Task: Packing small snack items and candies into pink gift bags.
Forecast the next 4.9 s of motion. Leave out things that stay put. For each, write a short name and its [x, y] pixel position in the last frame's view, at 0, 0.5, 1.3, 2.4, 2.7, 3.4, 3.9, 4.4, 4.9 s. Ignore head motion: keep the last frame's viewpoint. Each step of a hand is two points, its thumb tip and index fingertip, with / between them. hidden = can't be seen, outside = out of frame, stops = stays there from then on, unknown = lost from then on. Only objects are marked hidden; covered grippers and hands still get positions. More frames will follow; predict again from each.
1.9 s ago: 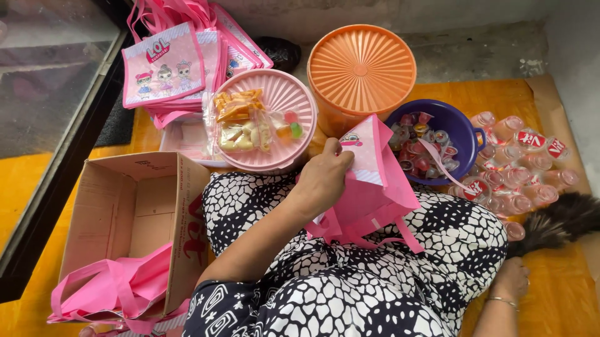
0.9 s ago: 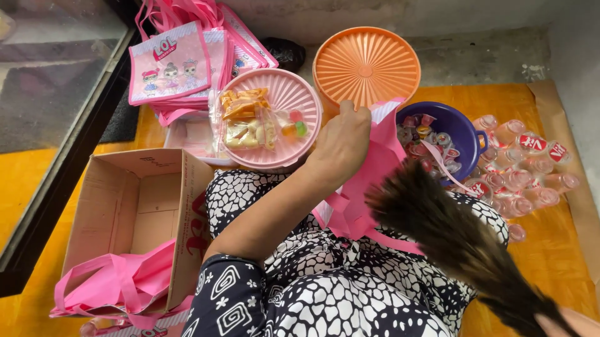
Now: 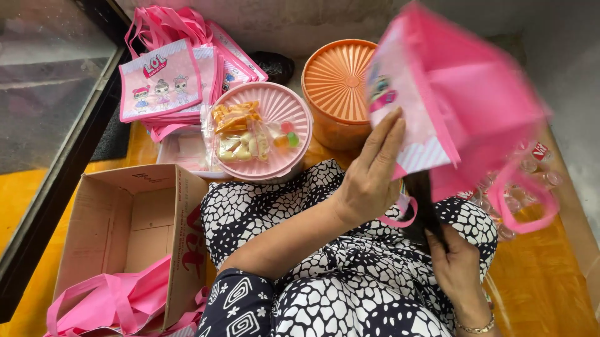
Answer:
pink LOL gift bag: [455, 108] [472, 112] [424, 99] [438, 110] [432, 96] [519, 144] [497, 125] [474, 122] [449, 107]
dark feather duster: [422, 195] [459, 198] [418, 177] [427, 192] [439, 186] hidden hidden hidden hidden
left hand: [403, 158]/[399, 122] [405, 170]/[408, 131] [378, 149]/[383, 121] [383, 171]/[393, 135] [384, 159]/[383, 126] [432, 206]/[467, 200] [426, 188]/[440, 171] [431, 190]/[446, 178] [436, 173]/[446, 163]
right hand: [435, 234]/[432, 233] [454, 219]/[456, 209] [446, 226]/[446, 218] [442, 210]/[440, 199] [449, 214]/[449, 206] [455, 214]/[455, 202] [449, 220]/[448, 210] [478, 214]/[466, 216] [455, 216]/[452, 206]

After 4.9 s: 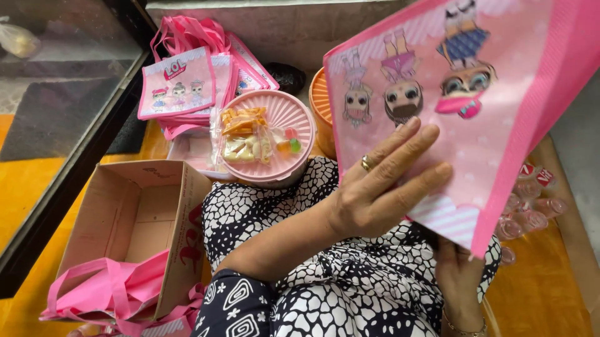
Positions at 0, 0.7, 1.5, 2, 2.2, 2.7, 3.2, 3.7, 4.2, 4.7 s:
pink LOL gift bag: [455, 117] [452, 113] [479, 135] [493, 159] [486, 145] [425, 161] [401, 141] [335, 109] [260, 122] [213, 134]
dark feather duster: hidden [463, 185] hidden hidden hidden [454, 193] [520, 248] [554, 292] [516, 267] [516, 267]
left hand: [438, 178]/[447, 168] [384, 152]/[408, 120] [438, 195]/[455, 201] [458, 236]/[484, 236] [446, 204]/[462, 201] [398, 151]/[408, 110] [357, 109]/[362, 80] [292, 80]/[302, 65] [211, 111]/[224, 95] [167, 139]/[173, 125]
right hand: [456, 231]/[454, 221] [461, 224]/[461, 213] [475, 234]/[473, 224] [477, 237]/[474, 229] [484, 242]/[479, 234] [478, 268]/[484, 255] [558, 330]/[559, 311] [508, 320]/[516, 327] [460, 223]/[463, 216] [291, 149]/[296, 152]

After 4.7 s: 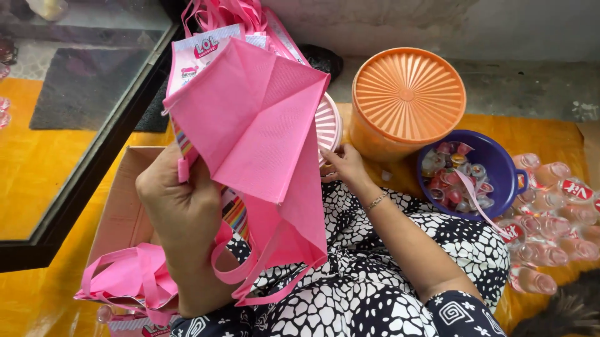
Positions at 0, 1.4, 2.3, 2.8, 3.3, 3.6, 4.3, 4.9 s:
pink LOL gift bag: [258, 150] [404, 147] [391, 207] [380, 204] [403, 201] [409, 201] [397, 199] [395, 195]
left hand: [207, 155]/[214, 139] [394, 163]/[403, 118] [366, 182]/[361, 178] [355, 179]/[354, 158] [361, 180]/[364, 173] [361, 180]/[364, 157] [355, 179]/[358, 146] [349, 192]/[354, 156]
right hand: [324, 149]/[328, 150] [401, 228]/[440, 183] [465, 193]/[461, 193] [404, 217]/[405, 194] [451, 184]/[449, 179] [432, 202]/[432, 189] [420, 220]/[421, 189] [421, 204]/[429, 178]

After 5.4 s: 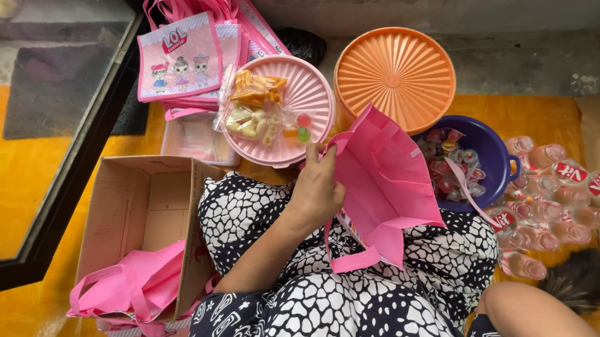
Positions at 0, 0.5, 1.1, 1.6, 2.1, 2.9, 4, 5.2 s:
pink LOL gift bag: [382, 185] [382, 184] [363, 179] [348, 188] [350, 186] stops
small packet of colorful gummy candies: [299, 129] [299, 129] [299, 129] [300, 110] [300, 90] hidden hidden hidden
clear packet of pale snacks: [251, 123] [251, 123] [251, 123] [251, 123] [251, 123] [251, 123] [251, 123] [404, 154]
left hand: [332, 186]/[334, 146] [332, 183]/[334, 146] [323, 180]/[325, 144] [326, 184]/[333, 152] [325, 185]/[331, 152] [322, 183]/[325, 152] [317, 186]/[322, 153] [311, 183]/[314, 151]

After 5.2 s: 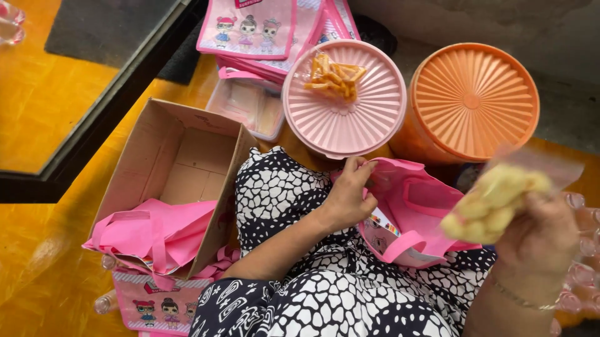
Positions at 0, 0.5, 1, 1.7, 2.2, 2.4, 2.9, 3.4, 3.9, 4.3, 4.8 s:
pink LOL gift bag: [412, 213] [417, 221] [407, 222] [410, 214] [398, 203] [401, 198] [387, 207] [396, 203] [399, 210] [388, 212] [394, 225]
clear packet of pale snacks: [497, 199] [429, 203] [397, 205] [381, 191] [369, 181] [364, 177] [371, 186] stops
clear packet of orange snack sticks: [334, 78] [334, 78] [334, 78] [334, 78] [334, 78] [334, 78] [327, 74] [401, 67] [356, 209] [353, 196] [350, 204]
left hand: [367, 195]/[379, 163] [364, 206]/[374, 167] [372, 224]/[378, 166] [371, 227]/[375, 162] [350, 213]/[360, 156] [346, 211]/[359, 157] [345, 210]/[360, 166] [340, 209]/[357, 165] [343, 210]/[357, 155] [341, 211]/[362, 162] [341, 215]/[357, 178]
right hand: [538, 199]/[508, 200] [407, 217]/[405, 203] [410, 215]/[413, 217] [377, 199]/[380, 189] [363, 186]/[355, 183] [375, 192]/[383, 168] [324, 98]/[338, 62] [398, 84]/[394, 55] [356, 220]/[351, 202] [334, 206]/[343, 196] [360, 236]/[364, 214]

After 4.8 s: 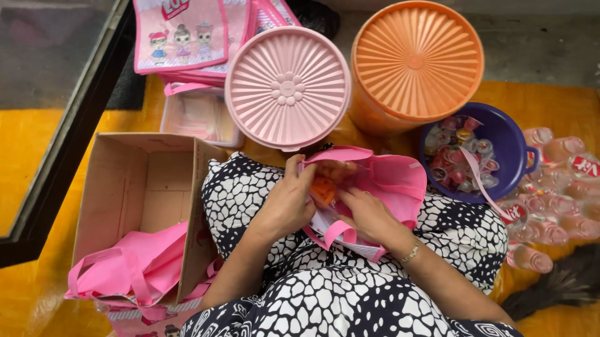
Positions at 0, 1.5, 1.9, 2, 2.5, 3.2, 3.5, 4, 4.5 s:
pink LOL gift bag: [366, 201] [378, 200] [370, 197] [369, 197] [359, 193] [361, 196] [359, 195] [363, 196] [364, 200]
small clear water bottle: hidden hidden [499, 197] [419, 200] [350, 201] [351, 198] [344, 205] stops
left hand: [309, 205]/[317, 164] [330, 231]/[326, 168] [329, 235]/[321, 165] [329, 234]/[319, 165] [324, 220]/[321, 166] [340, 227]/[315, 181] [328, 227]/[311, 206] [327, 216]/[321, 197] [332, 220]/[318, 193]

